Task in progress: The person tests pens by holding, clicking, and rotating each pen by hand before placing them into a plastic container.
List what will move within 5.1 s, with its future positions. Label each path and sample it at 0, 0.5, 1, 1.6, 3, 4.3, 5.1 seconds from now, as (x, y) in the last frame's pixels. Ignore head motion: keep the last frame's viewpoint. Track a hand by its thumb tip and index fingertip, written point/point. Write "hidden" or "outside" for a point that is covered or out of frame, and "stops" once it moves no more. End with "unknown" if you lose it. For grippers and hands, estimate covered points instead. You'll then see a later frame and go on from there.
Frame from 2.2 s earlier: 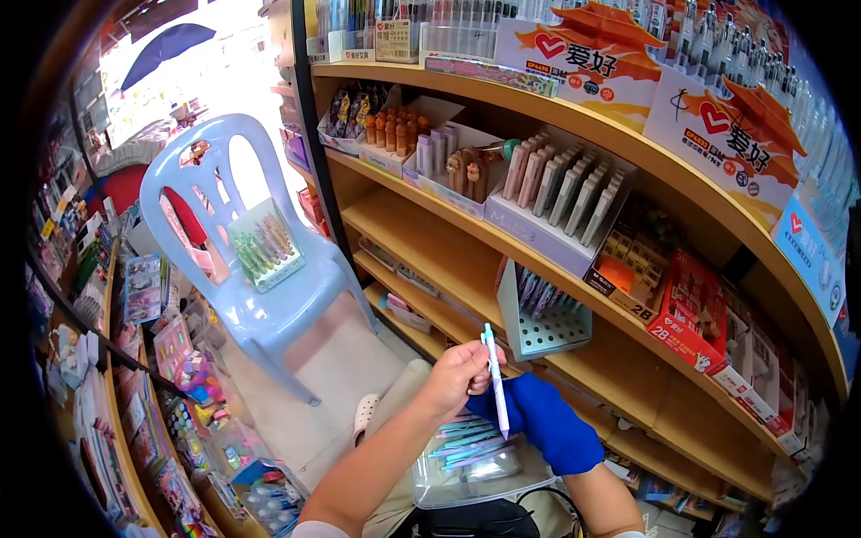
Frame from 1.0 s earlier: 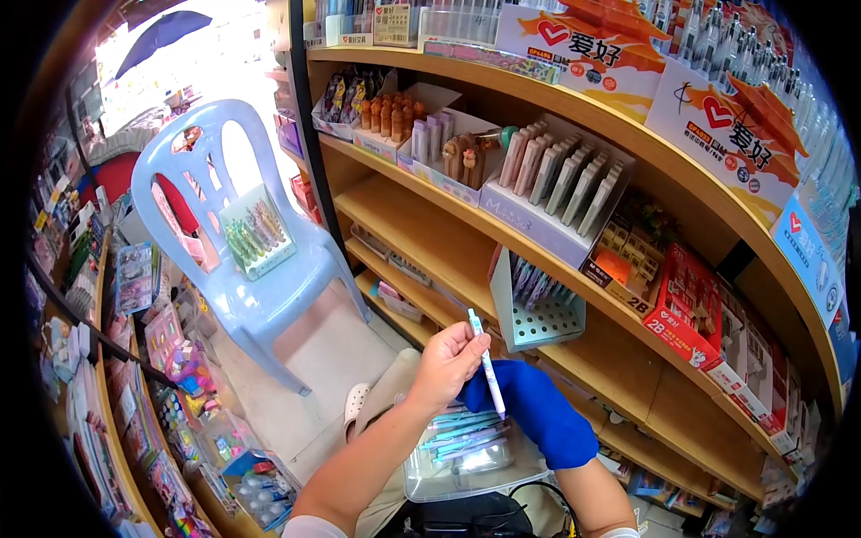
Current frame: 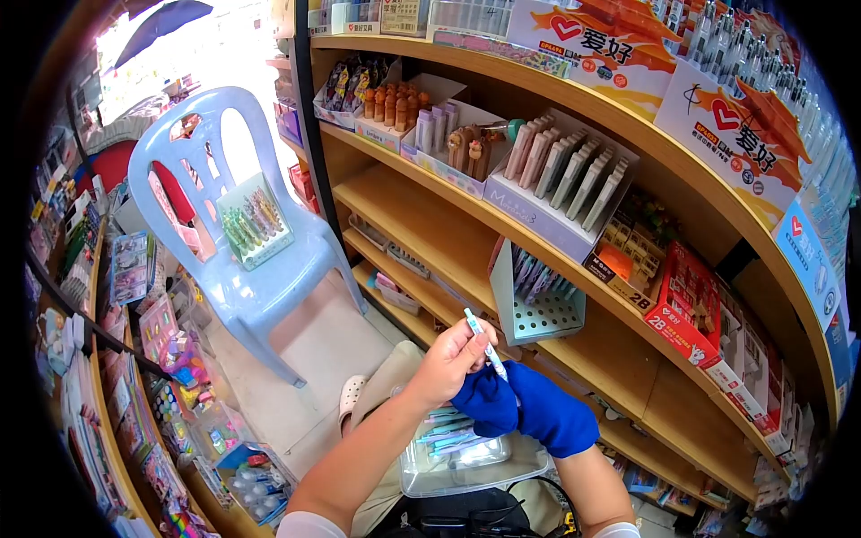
left hand: (487, 334)/(492, 342) (493, 338)/(487, 338) (487, 338)/(496, 347) (495, 338)/(493, 336) (492, 339)/(498, 338) (472, 321)/(474, 289) (494, 336)/(493, 295)
right hand: (479, 409)/(475, 397) (496, 362)/(492, 384) (471, 394)/(479, 398) (495, 374)/(488, 378) (473, 393)/(481, 374) (494, 371)/(482, 365) (487, 371)/(492, 376)

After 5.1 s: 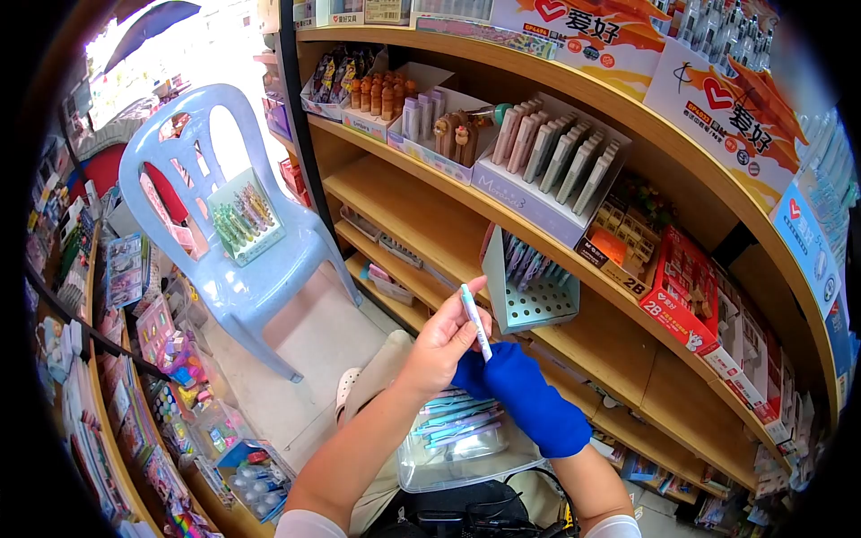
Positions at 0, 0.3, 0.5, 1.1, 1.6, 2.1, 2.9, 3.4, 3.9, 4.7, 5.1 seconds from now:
left hand: (483, 323)/(482, 282) (493, 333)/(482, 332) (489, 334)/(482, 337) (487, 334)/(494, 334) (482, 324)/(477, 324) (481, 325)/(482, 322) (481, 327)/(484, 321) (485, 332)/(485, 328) stops
right hand: (480, 360)/(485, 365) (487, 351)/(482, 366) (490, 351)/(484, 365) (476, 369)/(480, 375) (482, 363)/(489, 371) (479, 369)/(490, 369) (467, 366)/(479, 373) (491, 356)/(493, 364) (492, 354)/(494, 356) (482, 362)/(492, 369) (496, 343)/(498, 365)

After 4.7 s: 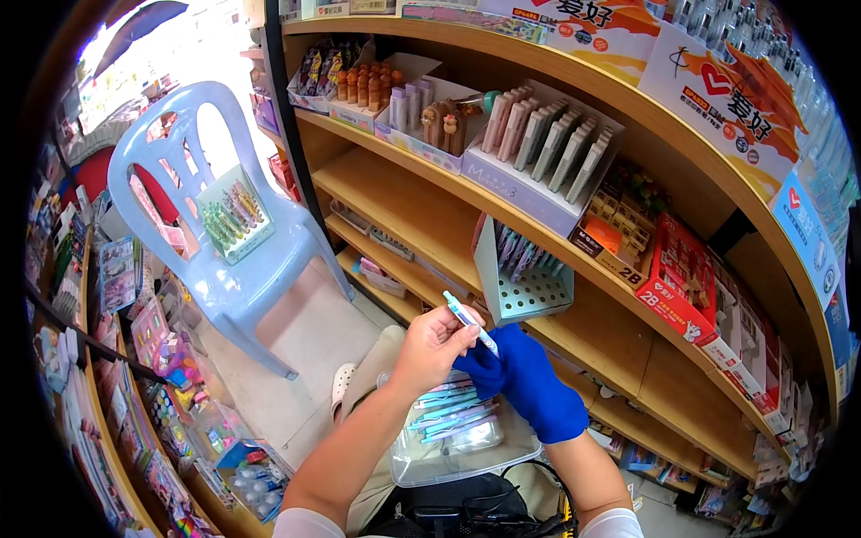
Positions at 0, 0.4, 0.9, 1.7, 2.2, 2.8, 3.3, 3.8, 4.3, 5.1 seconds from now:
white and lilac pen with mint clicker: (475, 328) (470, 329) (470, 334) (452, 328) (459, 328) (483, 318) (467, 331) (472, 347) (468, 337) (468, 344)
left hand: (479, 326)/(478, 325) (478, 323)/(474, 324) (477, 332)/(481, 333) (441, 311)/(449, 314) (456, 317)/(458, 315) (486, 330)/(478, 334) (487, 325)/(484, 335) (490, 349)/(490, 349) (471, 328)/(467, 333) (487, 351)/(486, 350)
right hand: (475, 356)/(486, 363) (490, 336)/(492, 359) (455, 367)/(473, 371) (483, 357)/(483, 367) (479, 361)/(468, 353) (498, 353)/(490, 352) (493, 365)/(492, 355) (490, 364)/(499, 356) (521, 344)/(504, 352) (485, 369)/(493, 361)

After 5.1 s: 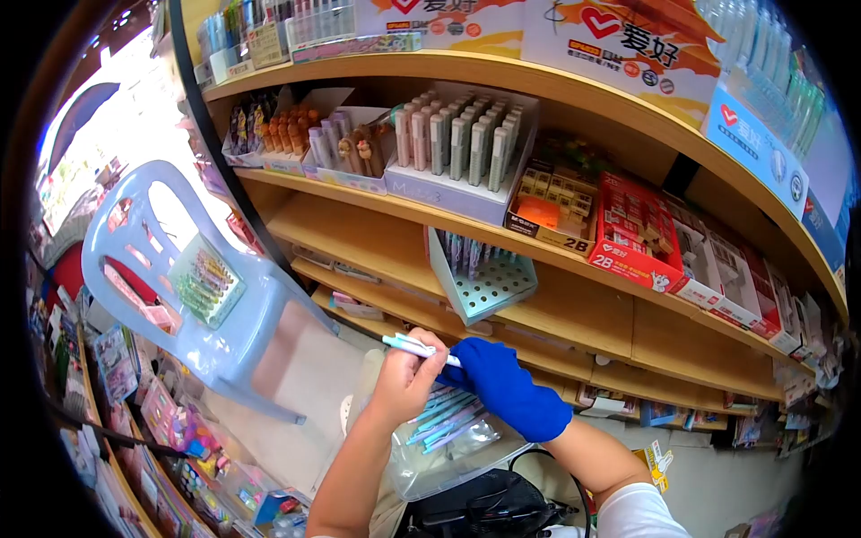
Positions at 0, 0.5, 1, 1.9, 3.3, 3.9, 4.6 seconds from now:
white and lilac pen with mint clicker: (428, 352) (423, 384) (411, 390) (418, 401) (414, 398) (414, 400) (410, 405)
left hand: (444, 355)/(444, 355) (428, 386)/(435, 375) (400, 391)/(413, 384) (430, 410)/(428, 408) (422, 405)/(420, 401) (428, 399)/(429, 398) (413, 412)/(414, 412)
right hand: (452, 372)/(458, 362) (455, 361)/(460, 363) (454, 374)/(448, 377) (444, 384)/(440, 380) (445, 368)/(451, 385) (441, 390)/(429, 380) (443, 372)/(446, 380)

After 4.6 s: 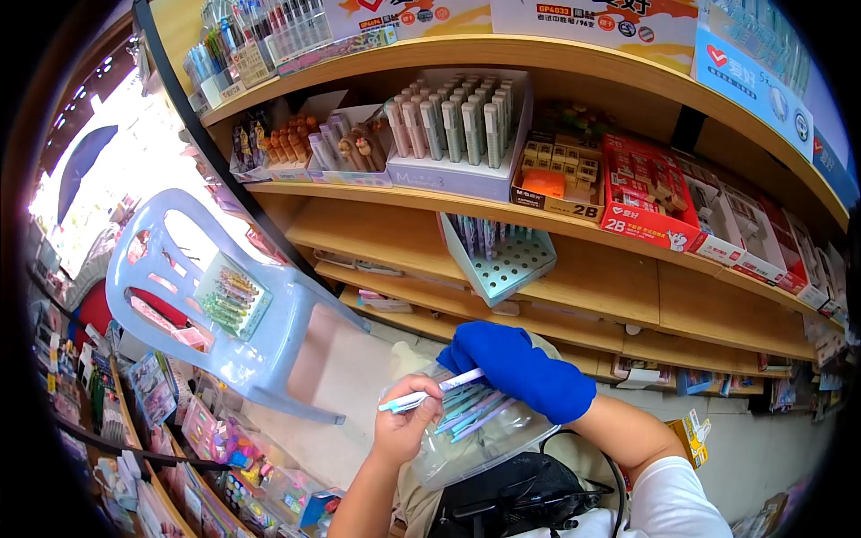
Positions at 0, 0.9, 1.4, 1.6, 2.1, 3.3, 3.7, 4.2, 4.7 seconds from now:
white and lilac pen with mint clicker: (432, 390) (454, 416) (422, 389) (420, 386) (469, 434) (457, 422) (426, 387) (452, 419) (394, 406)
left hand: (435, 397)/(437, 396) (464, 412)/(467, 407) (417, 390)/(413, 387) (421, 383)/(419, 381) (468, 440)/(477, 431) (458, 429)/(469, 421) (421, 382)/(423, 384) (462, 416)/(463, 413) (384, 413)/(381, 407)
right hand: (463, 354)/(468, 362) (461, 368)/(458, 363) (464, 349)/(464, 364) (468, 370)/(465, 361) (460, 363)/(469, 366) (461, 372)/(463, 370) (462, 355)/(457, 364) (462, 375)/(455, 369) (452, 365)/(453, 372)

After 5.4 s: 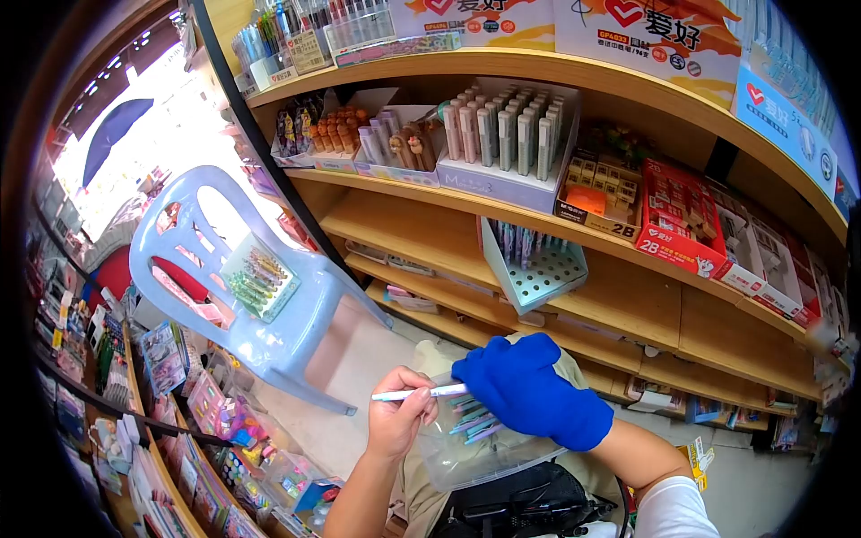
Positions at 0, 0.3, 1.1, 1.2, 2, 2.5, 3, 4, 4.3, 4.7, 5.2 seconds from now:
white and lilac pen with mint clicker: (425, 393) (454, 413) (446, 384) (442, 380) (481, 431) (448, 397) (450, 410) (436, 396) (462, 424) (450, 395) (427, 366)
left hand: (425, 390)/(424, 387) (470, 416)/(470, 409) (443, 384)/(445, 380) (438, 374)/(444, 375) (500, 419)/(495, 418) (452, 391)/(445, 398) (484, 410)/(475, 404) (458, 396)/(455, 393) (491, 418)/(490, 412) (459, 398)/(460, 393) (443, 372)/(437, 360)

